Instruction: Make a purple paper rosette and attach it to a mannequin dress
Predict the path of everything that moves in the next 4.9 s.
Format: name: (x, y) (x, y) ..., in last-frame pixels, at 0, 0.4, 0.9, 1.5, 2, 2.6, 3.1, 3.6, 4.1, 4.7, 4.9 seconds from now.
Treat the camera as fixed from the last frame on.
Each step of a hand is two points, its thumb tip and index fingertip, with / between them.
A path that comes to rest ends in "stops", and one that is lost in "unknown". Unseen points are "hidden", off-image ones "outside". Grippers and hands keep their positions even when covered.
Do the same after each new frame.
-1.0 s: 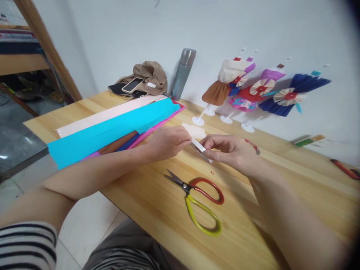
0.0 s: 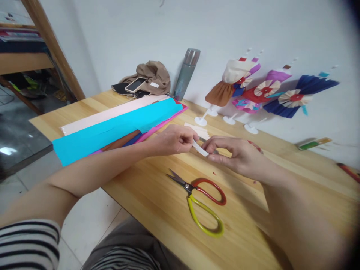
white double-sided tape roll: (201, 149) (201, 148) (205, 149) (205, 142) (199, 151) (200, 153) (197, 151) stops
purple pleated paper rosette: (169, 147) (169, 147) (169, 147) (169, 147) (169, 147) (169, 147) (169, 147) (166, 145) (189, 137) (272, 100) (273, 108)
left hand: (188, 145)/(184, 149) (189, 151)/(186, 154) (190, 150)/(188, 153) (190, 137)/(185, 139) (196, 135)/(182, 147) (186, 139)/(181, 149) (162, 132)/(160, 135) (164, 142)/(163, 142) (187, 132)/(183, 132) (255, 100)/(257, 96) (253, 106)/(254, 102)
right hand: (204, 156)/(210, 159) (211, 154)/(210, 155) (217, 151)/(213, 155) (219, 147)/(215, 152) (202, 145)/(201, 146) (188, 154)/(190, 162) (201, 138)/(205, 145) (193, 142)/(198, 149) (211, 131)/(211, 134) (338, 83)/(346, 101) (327, 91)/(335, 105)

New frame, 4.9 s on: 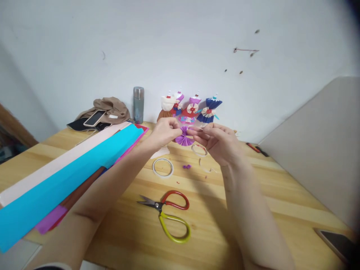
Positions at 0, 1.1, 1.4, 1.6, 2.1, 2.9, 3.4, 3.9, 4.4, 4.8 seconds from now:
purple pleated paper rosette: (184, 136) (180, 130) (181, 133) (181, 134) (183, 134) (179, 123) (180, 134) (180, 129) stops
thin strip of double-sided tape: (197, 130) (191, 132) (191, 138) (190, 139) (192, 136) (187, 135) (193, 141) (190, 138) stops
left hand: (179, 132)/(178, 131) (185, 134)/(188, 134) (188, 133)/(188, 139) (188, 134)/(189, 138) (189, 147)/(192, 137) (185, 128)/(184, 127) (187, 141)/(182, 141) (186, 134)/(185, 138) (183, 135)/(182, 138) (183, 136)/(186, 136)
right hand: (199, 127)/(206, 131) (199, 137)/(203, 145) (199, 139)/(203, 146) (199, 139)/(201, 145) (191, 134)/(197, 139) (192, 134)/(196, 142) (195, 142)/(198, 149) (193, 140)/(196, 147) (197, 137)/(199, 145) (199, 136)/(201, 144)

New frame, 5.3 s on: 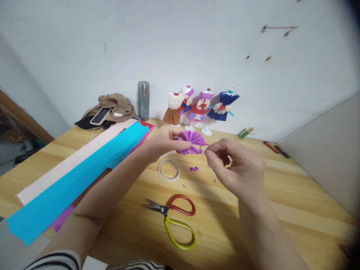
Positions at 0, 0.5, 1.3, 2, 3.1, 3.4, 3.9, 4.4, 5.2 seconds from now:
purple pleated paper rosette: (191, 143) (191, 141) (187, 134) (188, 136) (193, 143) stops
left hand: (195, 147)/(199, 144) (194, 144)/(196, 144) (191, 134)/(190, 135) (192, 137)/(193, 135) (197, 146)/(200, 143) (197, 146)/(201, 144) (199, 149)/(201, 148) (194, 129)/(193, 145) (199, 144)/(198, 149)
right hand: (207, 152)/(208, 159) (211, 147)/(217, 157) (206, 152)/(213, 161) (209, 148)/(211, 155) (206, 145)/(207, 151) (206, 144)/(207, 150) (208, 145)/(208, 154) (209, 145)/(209, 154) (205, 146)/(207, 154)

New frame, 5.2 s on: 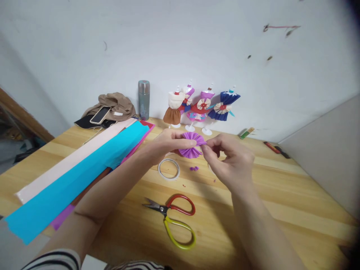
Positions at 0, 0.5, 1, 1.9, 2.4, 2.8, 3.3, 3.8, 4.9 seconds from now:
purple pleated paper rosette: (191, 145) (188, 147) (184, 152) (188, 158) (188, 159) (187, 160) (186, 160) (185, 160) (188, 158)
left hand: (199, 143)/(198, 149) (197, 135)/(193, 149) (195, 145)/(190, 153) (198, 155)/(194, 160) (198, 153)/(191, 160) (197, 153)/(182, 157) (196, 154)/(187, 158) (196, 153)/(187, 159) (199, 156)/(193, 160)
right hand: (205, 146)/(207, 154) (201, 147)/(204, 156) (198, 149)/(200, 159) (196, 150)/(202, 153) (199, 152)/(200, 158) (200, 154)/(194, 158) (200, 157)/(192, 159) (198, 159)/(192, 152) (201, 161)/(197, 164)

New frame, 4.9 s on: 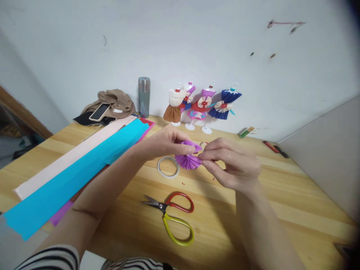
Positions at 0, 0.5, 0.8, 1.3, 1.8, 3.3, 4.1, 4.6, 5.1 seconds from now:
purple pleated paper rosette: (188, 155) (190, 156) (190, 157) (189, 157) (190, 159) (194, 145) (194, 150) stops
left hand: (199, 154)/(193, 158) (198, 159)/(191, 160) (195, 160)/(191, 161) (195, 161)/(195, 160) (195, 163)/(195, 163) (200, 148)/(192, 153) (197, 153)/(188, 157) stops
right hand: (201, 158)/(197, 161) (200, 150)/(202, 158) (198, 151)/(201, 158) (198, 153)/(203, 161) (198, 152)/(200, 160) (206, 148)/(210, 147) (202, 151)/(203, 151) (201, 152)/(201, 157) (198, 155)/(198, 158)

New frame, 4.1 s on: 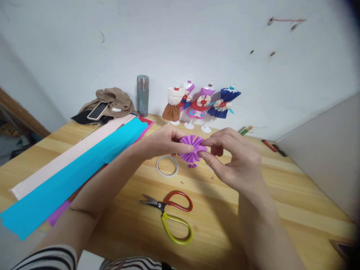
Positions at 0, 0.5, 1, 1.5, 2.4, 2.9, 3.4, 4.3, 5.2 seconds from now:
purple pleated paper rosette: (192, 149) (192, 152) (190, 150) (190, 152) (190, 148) (187, 142) (189, 129) (202, 139) (198, 145)
left hand: (195, 152)/(186, 156) (194, 154)/(191, 160) (193, 154)/(191, 158) (191, 155)/(185, 159) (192, 152)/(185, 155) (190, 145)/(188, 148) (195, 132)/(191, 134) (213, 152)/(203, 143) (212, 154)/(204, 143)
right hand: (201, 149)/(201, 150) (199, 151)/(199, 156) (197, 153)/(196, 157) (197, 152)/(196, 160) (203, 152)/(203, 159) (204, 147)/(203, 154) (194, 143)/(195, 136) (217, 134)/(217, 140) (206, 141)/(210, 149)

